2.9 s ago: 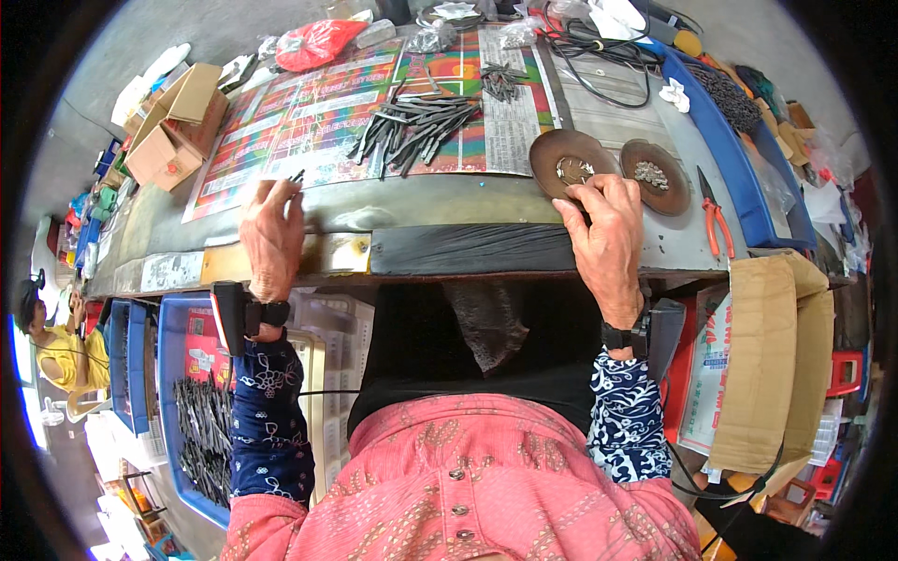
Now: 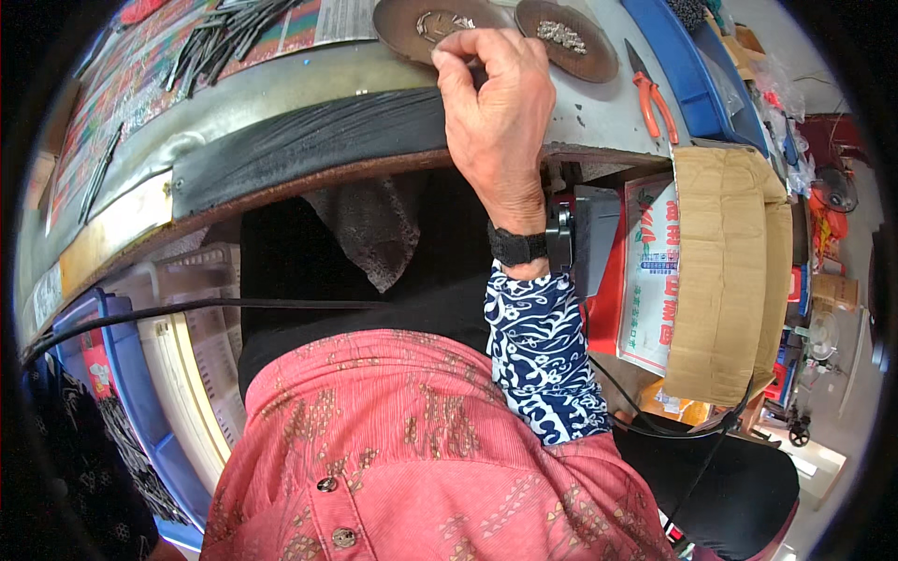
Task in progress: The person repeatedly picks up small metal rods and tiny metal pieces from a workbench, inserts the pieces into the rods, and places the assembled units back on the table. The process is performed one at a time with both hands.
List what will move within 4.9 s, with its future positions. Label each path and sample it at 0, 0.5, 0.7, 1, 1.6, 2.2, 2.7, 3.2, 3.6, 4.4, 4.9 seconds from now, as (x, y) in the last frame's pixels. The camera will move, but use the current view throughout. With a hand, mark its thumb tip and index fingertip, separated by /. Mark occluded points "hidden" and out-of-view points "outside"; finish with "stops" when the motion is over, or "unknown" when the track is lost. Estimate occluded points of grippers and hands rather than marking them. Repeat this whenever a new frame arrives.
long dark metal rod: hidden hidden hidden hidden hidden (194, 86) (209, 103) (290, 163) (289, 174) (291, 176) (304, 170)
right hand: (441, 54)/(451, 56) (442, 56)/(454, 59) (451, 56)/(461, 55) (460, 52)/(467, 49) (465, 56)/(471, 53) (467, 67)/(478, 63) (383, 108)/(395, 96) (316, 165)/(321, 147) (313, 172)/(317, 154) (301, 176)/(316, 160) (309, 169)/(324, 162)

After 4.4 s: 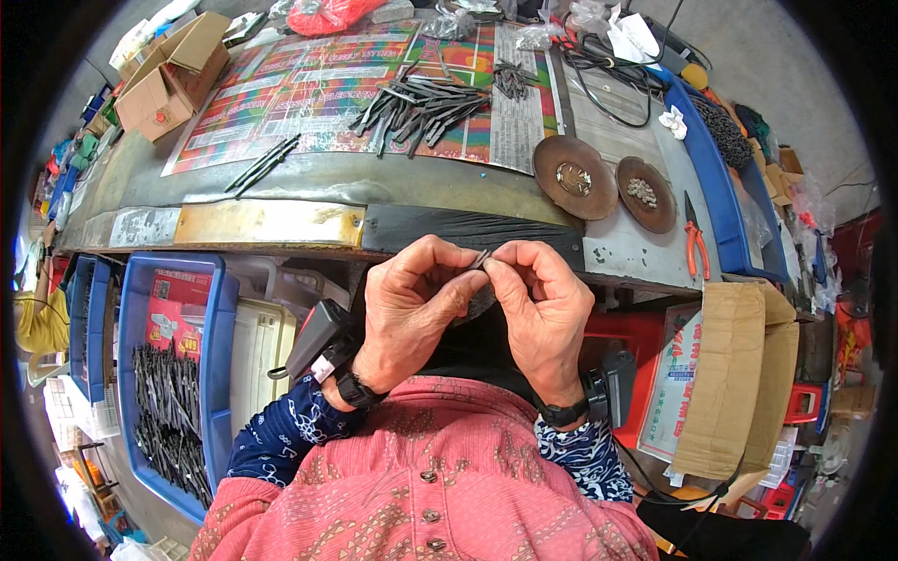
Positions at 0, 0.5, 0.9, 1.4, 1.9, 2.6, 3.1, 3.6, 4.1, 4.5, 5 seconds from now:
long dark metal rod: (480, 261) (483, 259) (489, 262) (485, 237) (481, 234) (478, 238) (480, 235) (480, 242) (479, 243) (489, 262) (488, 264)
short dark metal lever: hidden hidden hidden hidden hidden hidden hidden hidden (507, 223) (499, 248) (497, 250)
left hand: (481, 277)/(473, 266) (477, 277)/(470, 266) (484, 278)/(482, 270) (482, 245)/(479, 243) (478, 236)/(464, 246) (481, 245)/(466, 243) (482, 241)/(467, 240) (479, 243)/(465, 250) (473, 246)/(476, 252) (479, 264)/(482, 266) (479, 264)/(481, 269)
right hand: (487, 264)/(498, 257) (492, 261)/(499, 258) (495, 261)/(496, 243) (519, 222)/(523, 216) (577, 130)/(580, 132) (525, 93)/(539, 98) (543, 115)/(547, 111) (548, 105)/(551, 105) (516, 208)/(522, 197) (515, 225)/(517, 219) (511, 230)/(514, 224)

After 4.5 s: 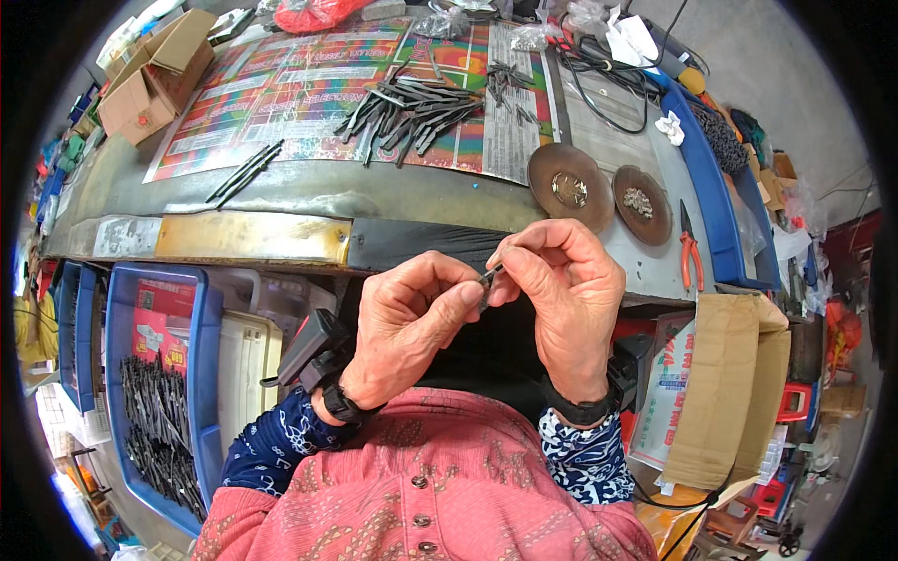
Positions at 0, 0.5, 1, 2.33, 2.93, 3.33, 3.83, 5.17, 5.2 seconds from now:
orange-handled pliers: (689, 245) (689, 245) (689, 245) (689, 245) (688, 242) (635, 241) (555, 240) (682, 241) (682, 241)
long dark metal rod: (483, 285) (482, 288) (481, 291) (478, 254) (495, 226) (506, 231) (508, 232) (499, 252) (500, 253)
short dark metal lever: (494, 272) (492, 274) (491, 276) (489, 243) (504, 216) (518, 223) (520, 226) (513, 243) (514, 242)
left hand: (473, 287)/(475, 288) (473, 287)/(474, 290) (470, 288)/(474, 293) (472, 261)/(474, 255) (494, 233)/(498, 227) (498, 236)/(500, 236) (501, 242)/(501, 241) (491, 263)/(496, 243) (490, 264)/(496, 245)

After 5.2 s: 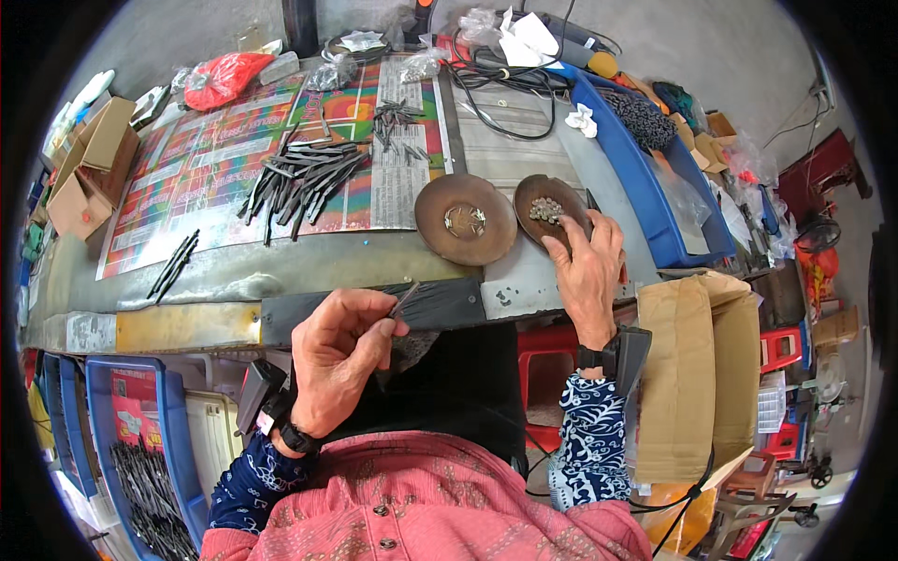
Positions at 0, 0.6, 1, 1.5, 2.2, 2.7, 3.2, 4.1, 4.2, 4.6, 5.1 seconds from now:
long dark metal rod: (396, 309) (400, 311) (396, 325) (393, 337) (398, 345) (383, 344) (373, 342) (364, 343) (371, 341) (372, 334) (378, 336)
short dark metal lever: (407, 295) (412, 296) (410, 304) (410, 314) (421, 323) (402, 317) (395, 314) (386, 319) (390, 317) (391, 312) (401, 313)
left hand: (388, 322)/(390, 301) (389, 321)/(397, 307) (390, 332)/(393, 320) (386, 345)/(392, 332) (387, 348)/(392, 342) (380, 350)/(385, 337) (377, 346)/(379, 331) (368, 350)/(371, 335) (370, 350)/(372, 336) (368, 346)/(370, 337) (375, 350)/(375, 339)
right hand: (546, 240)/(571, 219) (545, 248)/(552, 236) (438, 326)/(439, 314) (402, 345)/(407, 332) (411, 342)/(442, 320) (395, 339)/(405, 334) (396, 338)/(413, 299) (386, 333)/(412, 314) (375, 342)/(400, 337) (369, 328)/(395, 336) (377, 326)/(405, 335)

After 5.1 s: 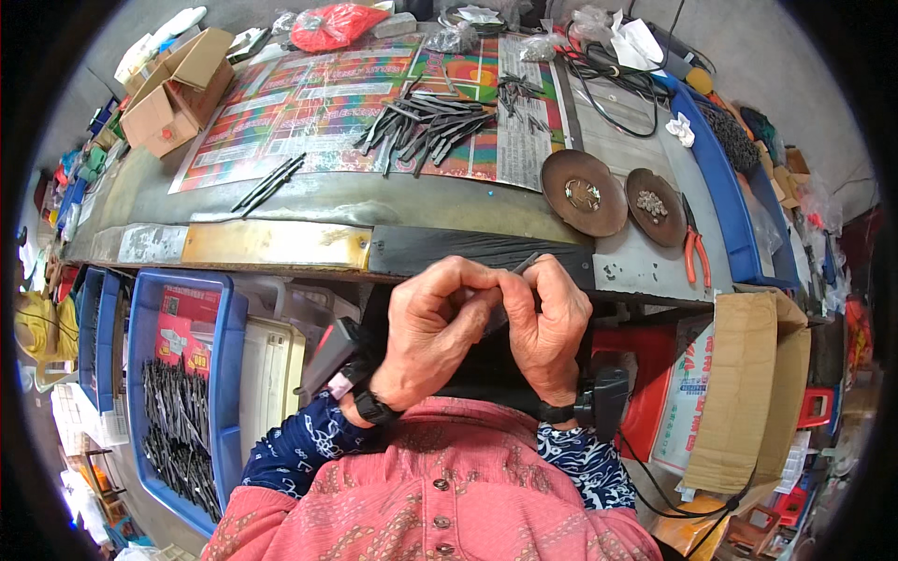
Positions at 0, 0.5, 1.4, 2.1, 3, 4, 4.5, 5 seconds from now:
long dark metal rod: (514, 273) (421, 253) (303, 186) (292, 156) (273, 181) stops
short dark metal lever: (526, 262) (429, 249) (313, 177) hidden hidden hidden hidden hidden
left hand: (491, 295)/(496, 282) (399, 270)/(416, 255) (299, 193)/(298, 192) (293, 177)/(295, 172) (441, 140)/(437, 137) (464, 155)/(459, 149) (448, 164)/(452, 151) (438, 168)/(450, 158)
right hand: (499, 271)/(524, 285) (549, 247)/(564, 265) (547, 252)/(562, 265) (562, 226)/(581, 198) (577, 233)/(584, 230) (583, 239)/(592, 235) (574, 250)/(584, 242) (564, 252)/(574, 245)

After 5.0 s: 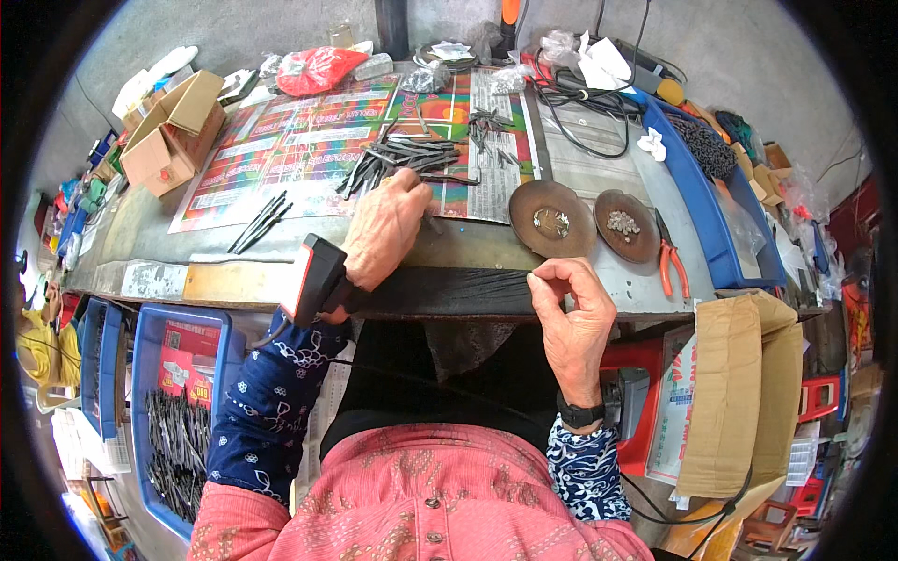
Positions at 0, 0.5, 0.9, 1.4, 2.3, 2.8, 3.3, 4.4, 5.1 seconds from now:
long dark metal rod: (431, 223) (433, 218) (434, 214) (438, 213) (419, 195) (419, 208) (422, 211) (463, 262) (442, 253)
long dark metal rod: hidden hidden hidden hidden (428, 200) (430, 210) (432, 202) (471, 266) (469, 249)
left hand: (414, 208)/(424, 198) (416, 213)/(427, 197) (422, 213)/(425, 204) (412, 210)/(430, 207) (406, 208)/(415, 190) (417, 214)/(418, 207) (419, 217)/(422, 206) (454, 266)/(462, 254) (434, 264)/(442, 256)
right hand: (534, 280)/(542, 272) (532, 281)/(537, 276) (529, 281)/(535, 276) (523, 283)/(531, 277) (518, 286)/(526, 280) (520, 287)/(527, 282) (518, 286)/(526, 283) (488, 229)/(489, 227) (483, 212)/(485, 211)

